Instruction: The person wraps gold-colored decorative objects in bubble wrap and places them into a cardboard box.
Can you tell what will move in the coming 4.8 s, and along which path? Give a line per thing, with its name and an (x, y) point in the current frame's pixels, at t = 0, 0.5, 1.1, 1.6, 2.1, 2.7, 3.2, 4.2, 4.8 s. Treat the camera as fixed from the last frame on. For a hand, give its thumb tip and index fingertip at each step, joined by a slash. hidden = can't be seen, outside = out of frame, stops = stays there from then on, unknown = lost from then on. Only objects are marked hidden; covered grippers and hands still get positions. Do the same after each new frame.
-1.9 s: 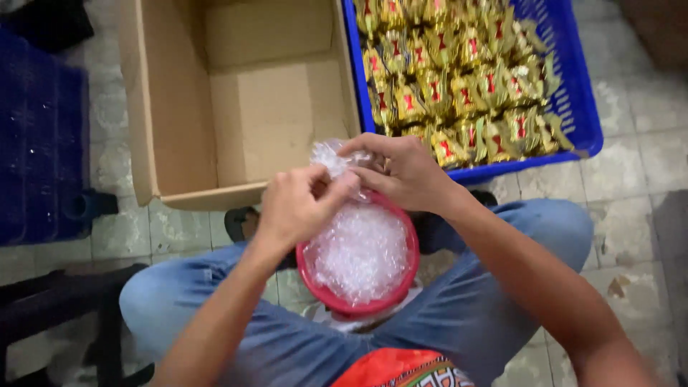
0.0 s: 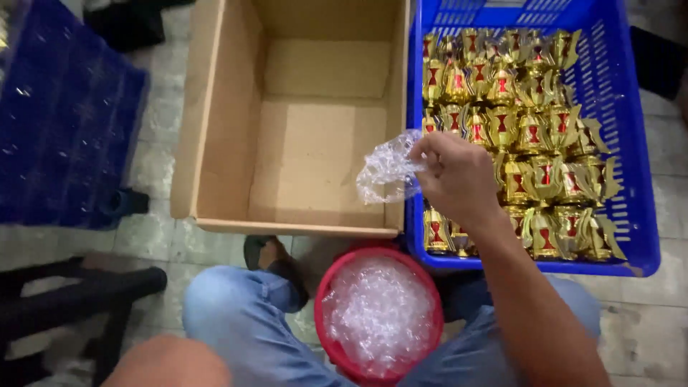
clear plastic wrap bag: (389, 170) (398, 173) (399, 180) (397, 189) (394, 184) (398, 176) (390, 172) (395, 147) (396, 140)
right hand: (424, 163)/(417, 163) (434, 169)/(425, 166) (430, 175)/(421, 171) (430, 184)/(422, 180) (430, 185)/(421, 176) (435, 176)/(427, 169) (406, 173)/(407, 155) (451, 157)/(440, 156) (475, 132)/(454, 161)

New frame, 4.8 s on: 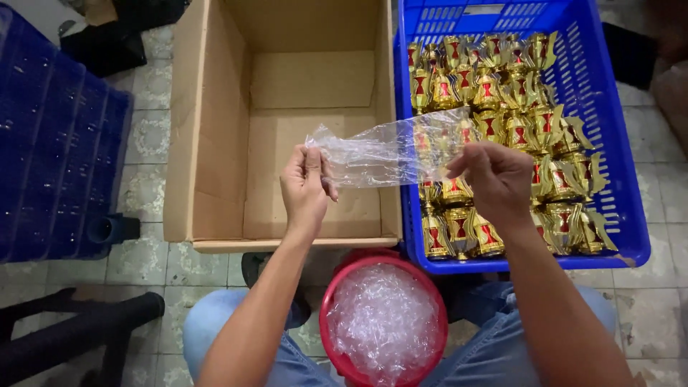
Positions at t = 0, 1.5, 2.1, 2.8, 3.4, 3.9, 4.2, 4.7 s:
clear plastic wrap bag: (392, 151) (387, 203) (402, 210) (400, 204) (401, 218) (396, 197) (391, 205) (385, 194)
left hand: (310, 147)/(324, 164) (395, 243)/(388, 156) (410, 251)/(416, 162) (390, 228)/(385, 206) (418, 256)/(410, 165) (407, 227)/(397, 148) (406, 235)/(385, 157) (394, 219)/(380, 147)
right hand: (469, 138)/(450, 167) (400, 220)/(402, 217) (407, 246)/(409, 235) (433, 222)/(431, 224) (431, 231)/(427, 241) (499, 110)/(505, 85) (467, 108)/(478, 76) (482, 98)/(501, 75)

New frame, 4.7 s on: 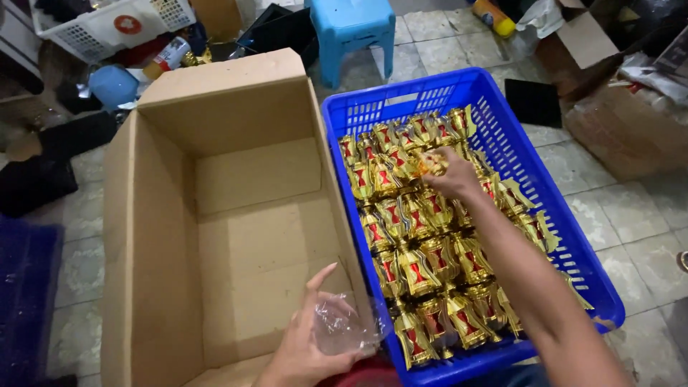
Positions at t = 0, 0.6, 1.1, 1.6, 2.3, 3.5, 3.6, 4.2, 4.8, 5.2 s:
clear plastic wrap bag: (348, 322) (348, 334) (352, 355) (356, 352) (364, 360) outside outside outside (384, 375) (366, 368)
gold trophy cup with red emblem: (432, 164) (418, 320) outside (400, 382) (386, 369) (377, 386) (380, 383) outside outside outside
left hand: (363, 352)/(332, 266) (359, 365)/(325, 278) (371, 384)/(343, 293) (387, 376)/(360, 300) (387, 385)/(370, 310) (352, 348)/(358, 317) (345, 346)/(351, 323) (350, 358)/(355, 361) (345, 371)/(352, 366) (334, 364)/(349, 358)
right hand: (423, 178)/(434, 154) (448, 309)/(448, 244) (445, 385)/(415, 330) outside/(400, 330) (382, 380)/(389, 331) (408, 332)/(402, 329) (409, 326)/(406, 325) (407, 341)/(419, 368) (433, 347)/(436, 367) (427, 336)/(423, 361)

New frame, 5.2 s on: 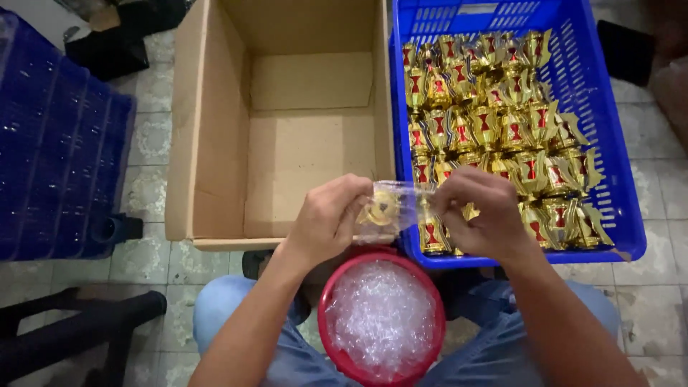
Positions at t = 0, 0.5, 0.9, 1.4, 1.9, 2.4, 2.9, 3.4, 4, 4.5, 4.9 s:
clear plastic wrap bag: (391, 209) (410, 206) (427, 200) (438, 216) (407, 193) (402, 211) (383, 213) (385, 205) (415, 211) (376, 220) (383, 219)
gold trophy cup with red emblem: (381, 209) (415, 216) (395, 214) (399, 217) (392, 207) (390, 225) (394, 231) (398, 226) (402, 225) (387, 234) (387, 234)
left hand: (367, 196)/(380, 194) (396, 247)/(381, 165) (400, 243)/(406, 197) (388, 232)/(393, 203) (402, 235)/(399, 198) (406, 249)/(405, 220) (380, 214)/(356, 203) (381, 222)/(370, 190) (399, 244)/(406, 201) (358, 212)/(349, 208) (377, 210)/(364, 216)
right hand: (449, 201)/(441, 213) (417, 208)/(427, 215) (522, 190)/(526, 183) (485, 176)/(485, 174) (420, 241)/(413, 216) (395, 248)/(392, 220) (396, 245)/(391, 218) (392, 237)/(384, 212) (402, 257)/(404, 206) (379, 248)/(374, 221) (381, 247)/(383, 224)

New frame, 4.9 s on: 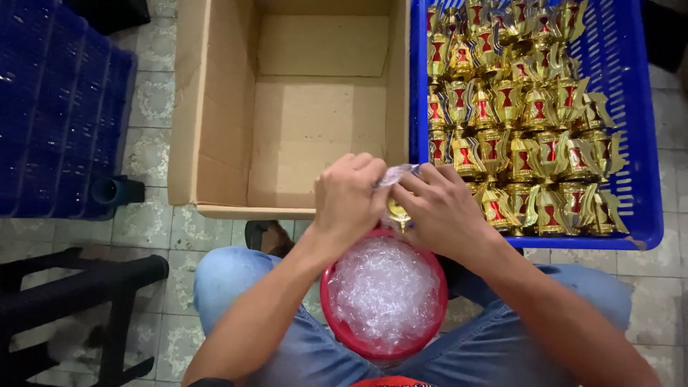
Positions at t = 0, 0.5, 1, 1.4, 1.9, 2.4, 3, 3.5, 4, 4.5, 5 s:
clear plastic wrap bag: (396, 191) (384, 186) (390, 188) (418, 173) (426, 175) (447, 172) (420, 174) (415, 178) (412, 182) (423, 183) (404, 192)
gold trophy cup with red emblem: (399, 207) (393, 204) (387, 202) (400, 185) (409, 187) (430, 190) (411, 180) (402, 179) (406, 184) (414, 187) (398, 192)
left hand: (390, 181)/(376, 187) (379, 178)/(363, 183) (401, 181)/(383, 185) (385, 204)/(394, 148) (414, 198)/(412, 161) (413, 206)/(426, 159) (417, 214)/(407, 158) (412, 205)/(410, 154) (410, 218)/(423, 156) (419, 216)/(424, 152) (401, 226)/(414, 157)
right hand: (391, 221)/(395, 197) (384, 212)/(386, 188) (378, 212)/(397, 199) (391, 211)/(402, 170) (421, 212)/(418, 158) (461, 155)/(485, 137) (449, 161)/(440, 175) (438, 177)/(440, 172) (454, 173)/(448, 178) (444, 169)/(439, 176) (427, 195)/(413, 183)

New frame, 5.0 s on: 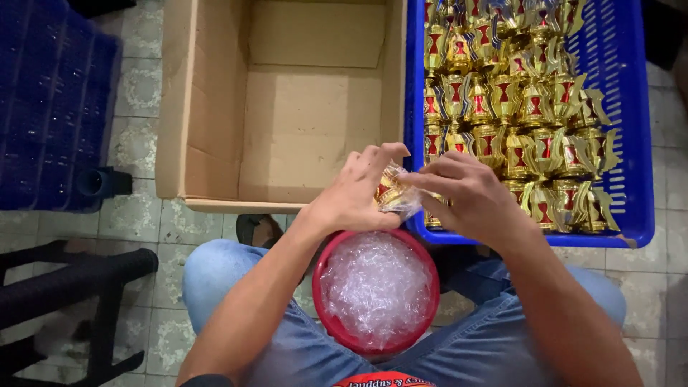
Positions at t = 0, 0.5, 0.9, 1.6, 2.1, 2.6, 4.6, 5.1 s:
clear plastic wrap bag: (398, 190) (406, 192) (408, 170) (395, 189) (411, 182) (399, 173) (368, 203) (370, 195)
gold trophy cup with red emblem: (391, 190) (401, 193) (399, 171) (393, 191) (404, 185) (395, 175) (368, 206) (370, 198)
left hand: (395, 225)/(409, 155) (393, 225)/(416, 155) (410, 197)/(417, 144) (394, 222)/(400, 138) (407, 211)/(403, 145) (404, 205)/(393, 140) (362, 210)/(361, 195) (372, 199)/(362, 189)
right hand: (421, 193)/(407, 181) (421, 184)/(409, 174) (421, 166)/(412, 142) (408, 182)/(399, 183) (412, 165)/(405, 158) (420, 168)/(403, 161) unknown

